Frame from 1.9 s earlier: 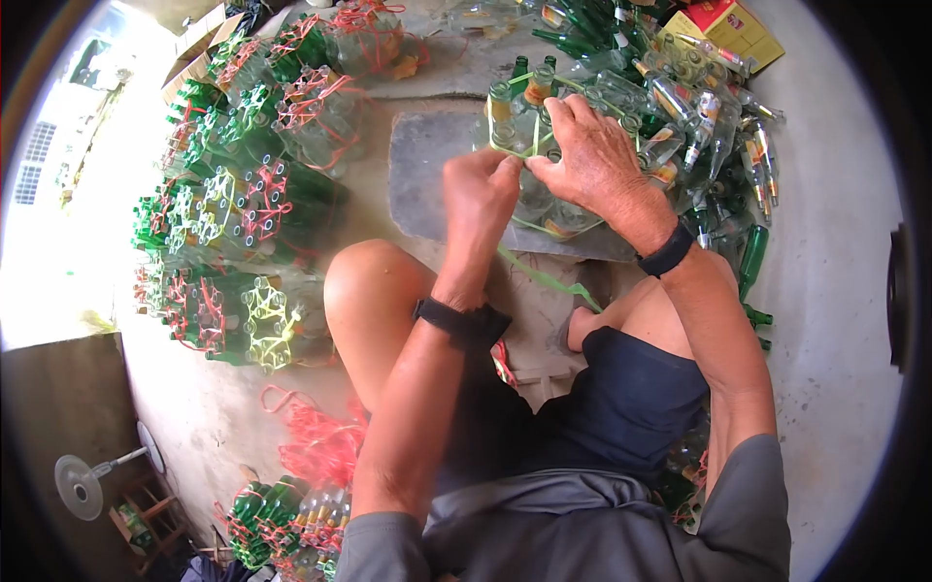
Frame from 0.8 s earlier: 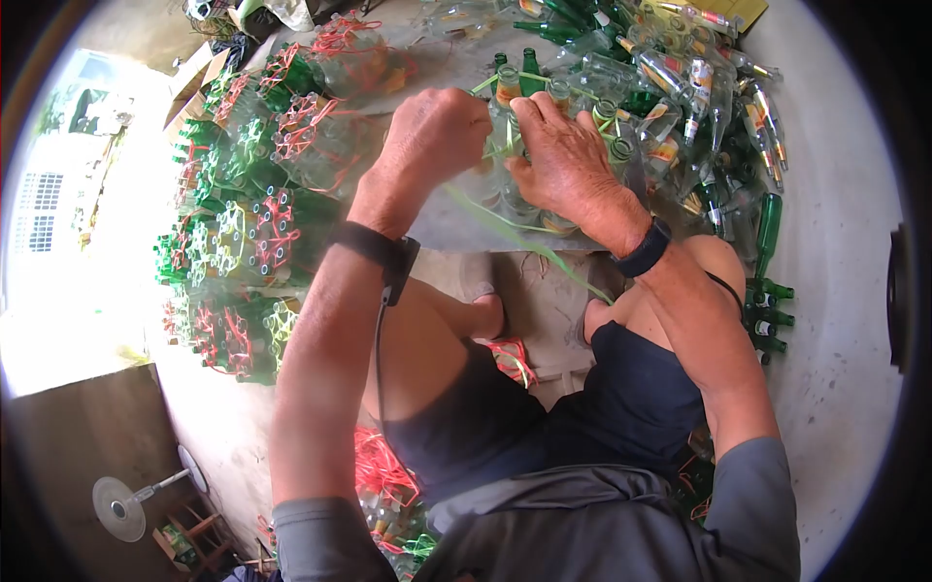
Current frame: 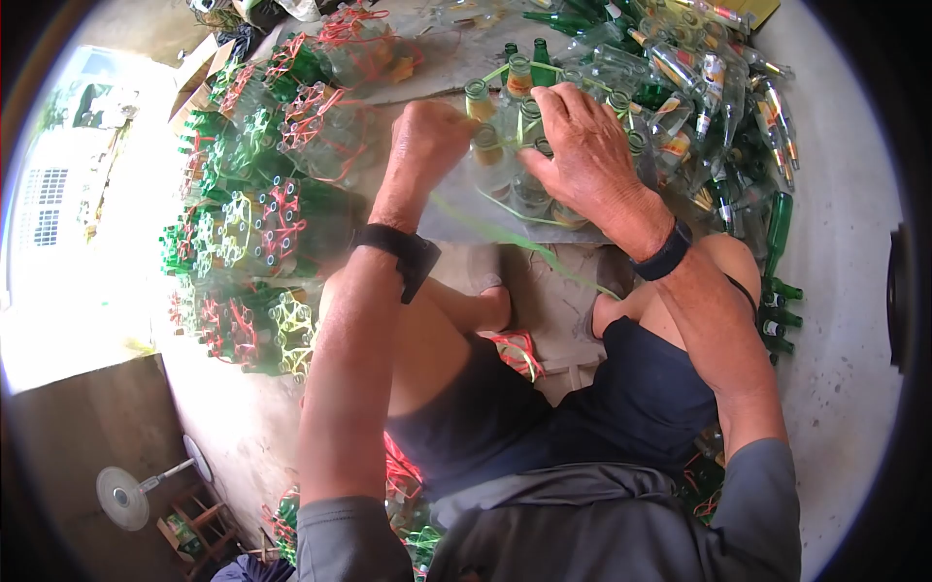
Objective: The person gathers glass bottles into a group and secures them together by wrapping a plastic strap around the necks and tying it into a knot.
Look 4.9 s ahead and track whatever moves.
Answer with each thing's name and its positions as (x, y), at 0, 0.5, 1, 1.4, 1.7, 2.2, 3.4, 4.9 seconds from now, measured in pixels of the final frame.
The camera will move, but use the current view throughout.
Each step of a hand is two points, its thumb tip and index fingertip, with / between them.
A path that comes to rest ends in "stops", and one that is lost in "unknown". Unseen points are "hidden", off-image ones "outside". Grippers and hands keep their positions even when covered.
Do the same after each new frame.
bundle of clear glass bottles: (545, 148) (551, 147) (552, 144) (570, 139) (569, 141) (570, 145) (561, 151) (559, 146)
light green plastic strap: (478, 140) (487, 136) (488, 147) (537, 174) (535, 172) (529, 166) (523, 163) (522, 156)
left hand: (472, 120)/(463, 124) (471, 127)/(477, 138) (481, 141)/(486, 148) (530, 174)/(531, 177) (526, 171)/(529, 173) (519, 167)/(522, 173) (513, 162)/(518, 159) (521, 144)/(524, 159)
right hand: (538, 138)/(538, 96) (588, 183)/(611, 163) (601, 168)/(616, 149) (637, 139)/(629, 107) (641, 142)/(635, 117) (638, 147)/(633, 120) (575, 119)/(556, 121) (551, 140)/(543, 140)

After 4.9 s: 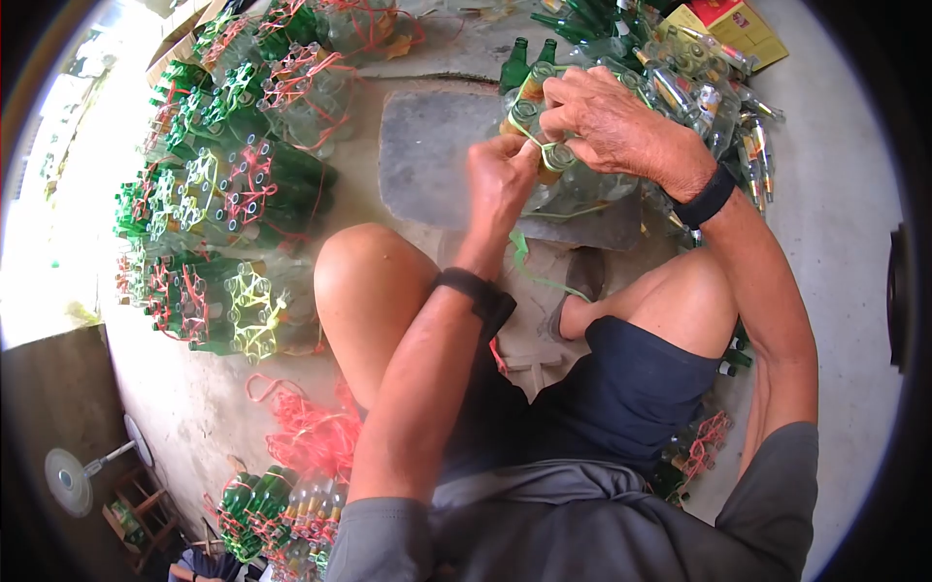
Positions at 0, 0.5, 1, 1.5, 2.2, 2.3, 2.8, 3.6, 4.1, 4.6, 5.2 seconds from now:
light green plastic strap: (539, 145) (547, 143) (547, 143) (546, 143) (542, 145) (542, 143) (538, 143) (529, 134) (531, 135) (561, 165) (568, 167)
left hand: (540, 133)/(537, 149) (544, 129)/(546, 148) (542, 133)/(545, 151) (539, 138)/(548, 157) (534, 137)/(542, 154) (533, 139)/(537, 148) (520, 136)/(519, 141) (518, 127)/(520, 89) (516, 129)/(521, 95) (559, 169)/(541, 160) (557, 171)/(542, 161)
right hand: (573, 135)/(565, 133) (595, 128)/(604, 122) (604, 107)/(615, 102) (591, 97)/(597, 106) (589, 102)/(595, 114) (592, 104)/(595, 116) (596, 157)/(607, 147) (603, 159)/(612, 139) (607, 161)/(619, 147) (636, 145)/(636, 132) (607, 177)/(614, 172)

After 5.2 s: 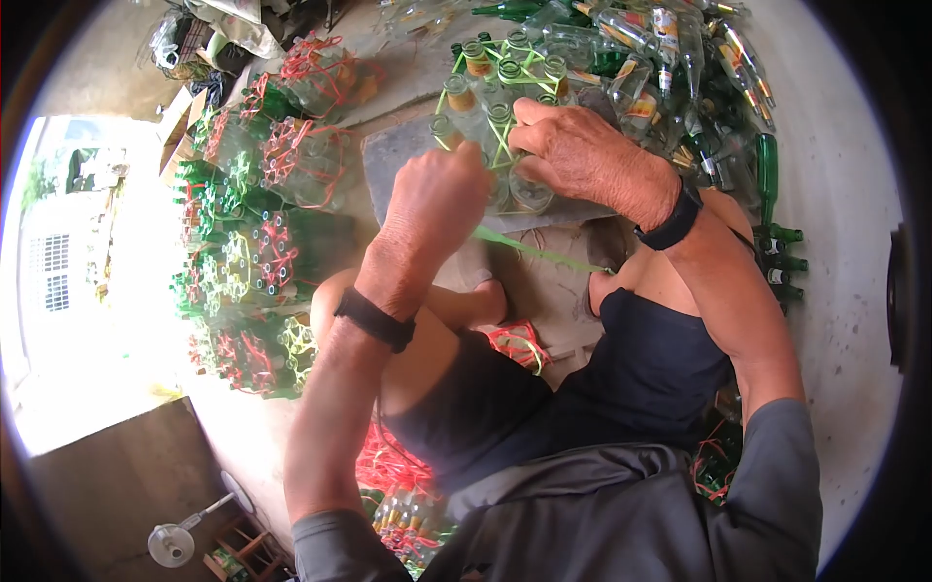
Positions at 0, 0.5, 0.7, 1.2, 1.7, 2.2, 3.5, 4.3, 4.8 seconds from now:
bundle of clear glass bottles: (507, 125) (505, 126) (505, 126) (503, 126) (502, 130) (503, 129) (490, 142) (478, 130) (473, 132)
light green plastic strap: (489, 163) (483, 154) (477, 151) (469, 155) (465, 154) (492, 165) (499, 184) (487, 177) (484, 176)
left hand: (478, 171)/(463, 168) (476, 131)/(461, 136) (469, 134)/(457, 138) (460, 147)/(454, 151) (460, 150)/(459, 151) (487, 166)/(485, 180) (492, 189)/(498, 189) (489, 173)/(494, 187) (488, 172)/(498, 190)
right hand: (534, 155)/(539, 147) (532, 154)/(534, 152) (534, 156)/(536, 154) (529, 160)/(534, 144) (527, 162)/(538, 144) (547, 150)/(544, 127) (555, 134)/(542, 107) (517, 156)/(490, 161) (517, 163)/(510, 161)

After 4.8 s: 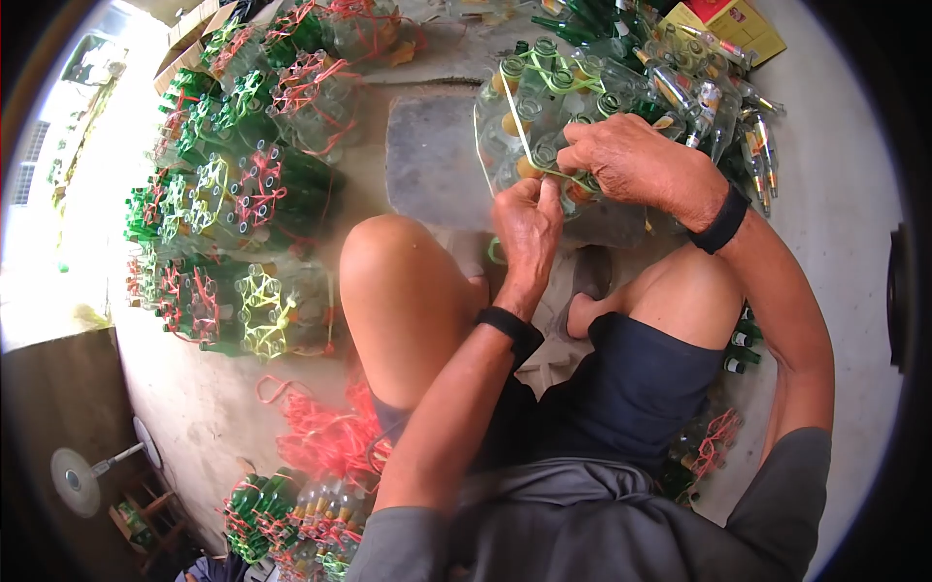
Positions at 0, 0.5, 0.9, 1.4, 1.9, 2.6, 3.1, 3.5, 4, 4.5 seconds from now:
light green plastic strap: (550, 173) (556, 171) (574, 166) (577, 161) (576, 161) (575, 165) (558, 170) (552, 169) (551, 168) (556, 154)
left hand: (554, 171)/(552, 191) (561, 170)/(562, 181) (568, 167)/(573, 177) (566, 167)/(574, 178) (569, 168)/(575, 179) (566, 169)/(573, 187) (557, 175)/(559, 182) (550, 171)/(543, 179) (540, 170)/(534, 176) (561, 132)/(551, 127)
right hand: (591, 173)/(586, 169) (603, 151)/(598, 145) (628, 133)/(632, 124) (608, 108)/(606, 102) (589, 95)/(586, 94) (586, 103)/(578, 109) (582, 166)/(586, 109) (579, 160)/(591, 119) (576, 161)/(586, 114) (572, 156)/(591, 131)

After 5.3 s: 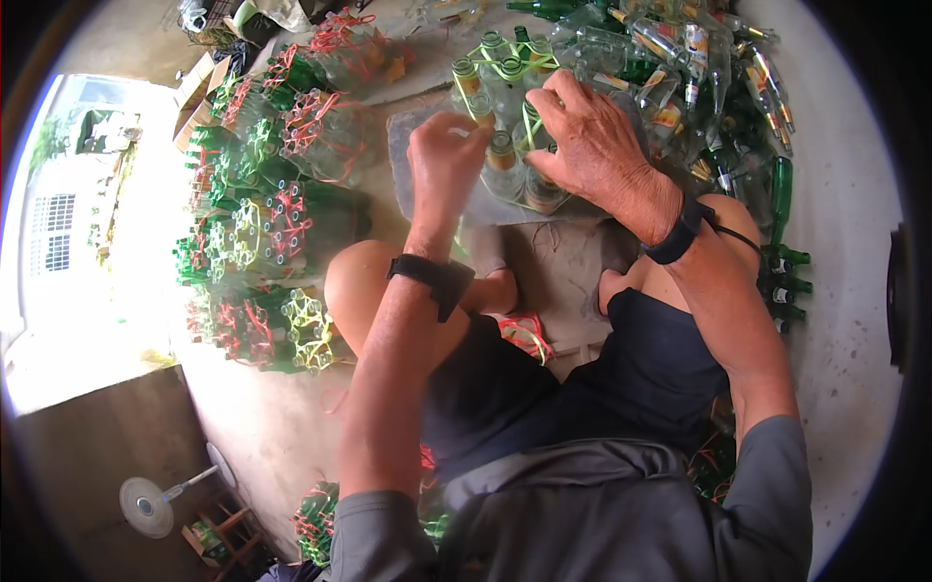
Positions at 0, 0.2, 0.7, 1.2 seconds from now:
light green plastic strap: (486, 128) (483, 133) (486, 135) (515, 144)
left hand: (489, 117)/(477, 128) (490, 121)/(482, 154) (484, 133)/(484, 152) (517, 142)/(521, 144)
right hand: (539, 136)/(547, 105) (549, 161)/(563, 144) (557, 157)/(569, 142) (572, 121)/(574, 104)

